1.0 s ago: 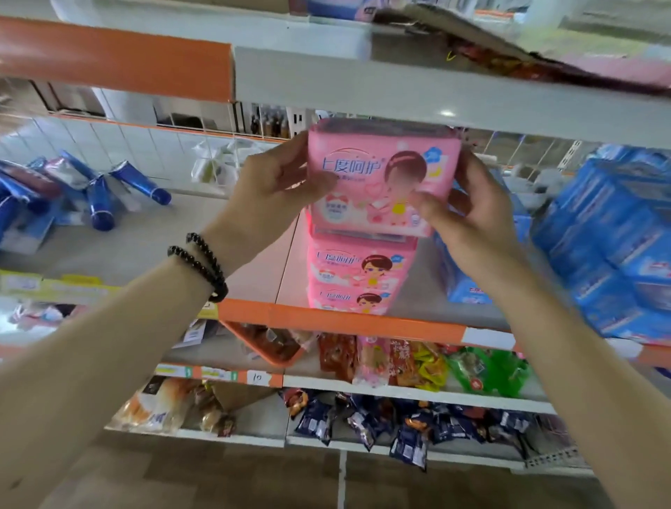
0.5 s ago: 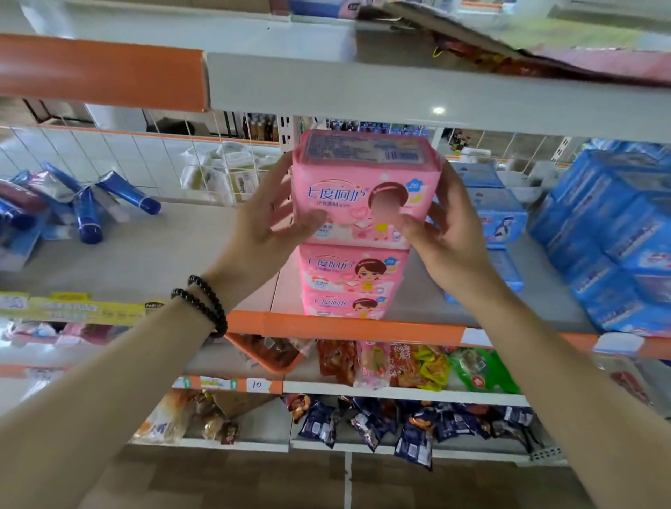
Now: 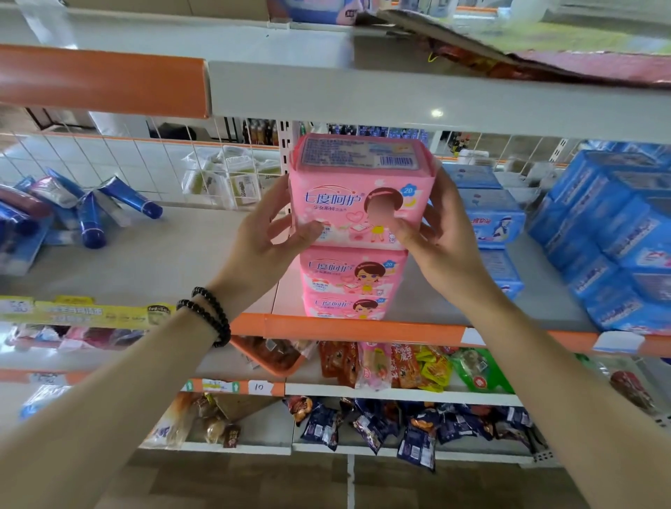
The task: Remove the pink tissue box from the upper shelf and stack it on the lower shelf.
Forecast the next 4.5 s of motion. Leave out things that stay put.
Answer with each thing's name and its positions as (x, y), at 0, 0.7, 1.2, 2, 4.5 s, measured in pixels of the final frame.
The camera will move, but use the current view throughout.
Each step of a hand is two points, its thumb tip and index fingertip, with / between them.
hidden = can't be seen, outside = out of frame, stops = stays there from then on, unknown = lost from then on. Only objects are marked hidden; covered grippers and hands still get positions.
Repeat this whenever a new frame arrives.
pink tissue pack with cartoon girl: (360, 193) (361, 195) (363, 195) (357, 161) (352, 126)
left hand: (317, 223)/(306, 180) (325, 228)/(311, 187) (303, 217)/(320, 204) (313, 192)/(323, 180) (262, 234)/(281, 232)
right hand: (391, 219)/(417, 164) (367, 275)/(433, 200) (359, 272)/(417, 203) (399, 186)/(402, 163) (436, 239)/(407, 227)

